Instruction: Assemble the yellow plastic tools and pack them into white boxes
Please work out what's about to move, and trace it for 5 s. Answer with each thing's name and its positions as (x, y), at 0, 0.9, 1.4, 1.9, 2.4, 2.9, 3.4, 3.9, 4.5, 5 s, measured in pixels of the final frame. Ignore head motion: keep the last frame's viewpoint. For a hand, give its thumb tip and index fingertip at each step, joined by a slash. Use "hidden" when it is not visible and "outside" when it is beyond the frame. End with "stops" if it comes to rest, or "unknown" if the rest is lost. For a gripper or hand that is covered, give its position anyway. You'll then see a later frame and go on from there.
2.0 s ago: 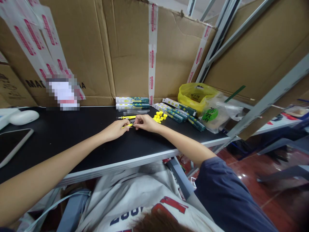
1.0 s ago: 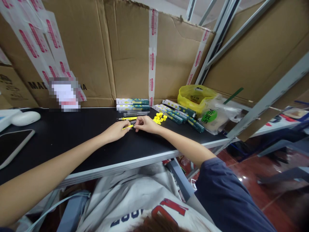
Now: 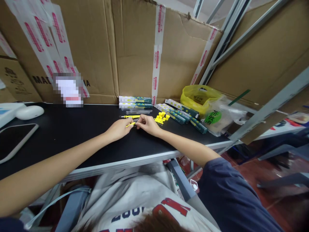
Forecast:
yellow plastic tool shaft: (130, 125) (132, 122) (134, 120) (129, 121) (128, 117) (127, 112) (123, 113) (120, 120) (125, 124) (125, 125)
small metal hook: (136, 124) hidden hidden hidden (139, 121) (136, 122) (131, 127) (121, 132) (124, 134) (124, 135)
left hand: (133, 125)/(132, 128) (134, 123)/(131, 123) (136, 122)/(134, 122) (131, 125)/(131, 122) (128, 117)/(125, 111) (124, 105)/(121, 106) (123, 102)/(117, 104) (130, 109)/(124, 109) (134, 115)/(134, 119) (134, 117)/(133, 120)
right hand: (134, 123)/(140, 124) (133, 122)/(140, 123) (134, 123)/(137, 120) (137, 121)/(139, 121) (138, 119)/(141, 122) (134, 121)/(137, 123) (131, 130)/(133, 128) (140, 116)/(138, 114) (157, 117)/(156, 118) (157, 119)/(156, 119)

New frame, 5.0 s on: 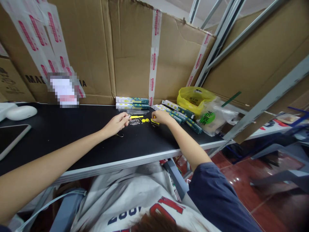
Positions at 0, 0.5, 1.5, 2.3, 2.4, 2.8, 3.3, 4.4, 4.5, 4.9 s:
small metal hook: (121, 135) (121, 135) (120, 136) (120, 137) (120, 138) (121, 138) (121, 138) (113, 142) stops
short yellow plastic sleeve: (154, 120) (151, 115) (134, 117) (137, 119) (137, 119) (136, 120) (133, 117) (137, 118) stops
left hand: (131, 117)/(130, 121) (131, 118)/(130, 121) (133, 120)/(130, 123) (133, 120)/(129, 124) (133, 120)/(128, 124) (133, 120)/(129, 124) (131, 117)/(128, 121) (133, 119)/(130, 127) (133, 120)/(133, 127) (133, 119)/(131, 122)
right hand: (154, 120)/(153, 120) (152, 115)/(152, 115) (136, 119)/(139, 119) (136, 120)/(137, 120) (135, 121)/(137, 121) (133, 122)/(135, 122) (131, 119)/(134, 118) (140, 118)/(139, 119) (140, 118)/(139, 119) (145, 112)/(144, 111)

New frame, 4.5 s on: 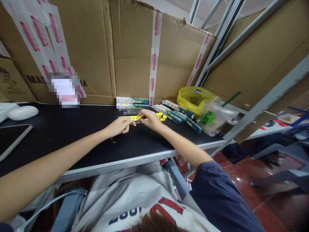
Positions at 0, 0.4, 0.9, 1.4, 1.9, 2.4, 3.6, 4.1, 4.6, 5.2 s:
yellow plastic tool shaft: (122, 128) (119, 128) (119, 125) (117, 125) (118, 123) (117, 123) (122, 125) (125, 123) (128, 122) (128, 122)
small metal hook: (114, 141) (115, 142) (114, 141) (116, 141) (116, 139) (115, 139) (115, 140) (122, 136) (127, 132) (126, 132)
short yellow plastic sleeve: (138, 119) (137, 117) (135, 112) (131, 111) (129, 107) (129, 106) (134, 112) (137, 108) (139, 105) (140, 105)
clear plastic tube: (137, 113) (137, 113) (137, 113) (137, 113) (136, 111) (137, 109) (139, 103) (138, 103) (140, 101) (139, 104)
left hand: (134, 120)/(133, 126) (133, 119)/(131, 122) (131, 117)/(129, 119) (131, 115)/(126, 116) (129, 113)/(125, 115) (128, 112)/(125, 115) (131, 119)/(127, 115) (130, 121)/(129, 112) (134, 119)/(130, 121) (136, 119)/(130, 123)
right hand: (141, 118)/(139, 118) (146, 112)/(144, 111) (162, 116)/(164, 115) (159, 112)/(160, 110) (142, 112)/(139, 112) (144, 111)/(141, 109) (133, 110)/(137, 107) (133, 111)/(137, 107) (135, 109)/(139, 105) (135, 112)/(135, 106)

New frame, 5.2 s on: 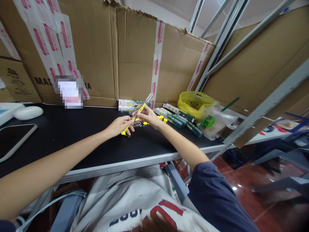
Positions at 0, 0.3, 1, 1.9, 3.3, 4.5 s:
yellow plastic tool shaft: (130, 124) (130, 123) (132, 119) (139, 114) stops
short yellow plastic sleeve: (141, 108) (141, 107) (145, 104) (153, 100) (152, 97) (148, 95)
clear plastic tube: (142, 108) (141, 106) (147, 103) (155, 98) (149, 102) (142, 105)
right hand: (137, 115)/(137, 109) (137, 114)/(136, 108) (140, 110)/(140, 106) (147, 104)/(148, 101) (143, 109)/(142, 104) (136, 115)/(136, 111)

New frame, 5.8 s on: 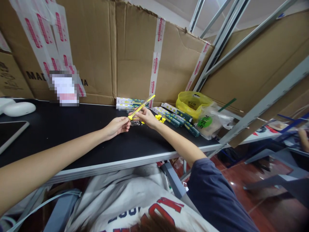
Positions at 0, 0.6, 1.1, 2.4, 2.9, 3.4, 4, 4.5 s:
yellow plastic tool shaft: (137, 111) (134, 113) (129, 112) (124, 113) stops
short yellow plastic sleeve: (151, 99) (148, 101) (148, 105) (141, 110) stops
clear plastic tube: (143, 106) (140, 107) (137, 108) (131, 111) (131, 111) (131, 112) stops
left hand: (132, 119)/(129, 122) (133, 115)/(130, 122) (124, 110)/(126, 116) (118, 111)/(118, 115) stops
right hand: (134, 113)/(136, 110) (131, 117)/(133, 112) (141, 119)/(138, 115) (150, 123)/(149, 121) (146, 111)/(149, 107) (146, 111)/(149, 109) (144, 113)/(147, 109) (144, 112)/(146, 110)

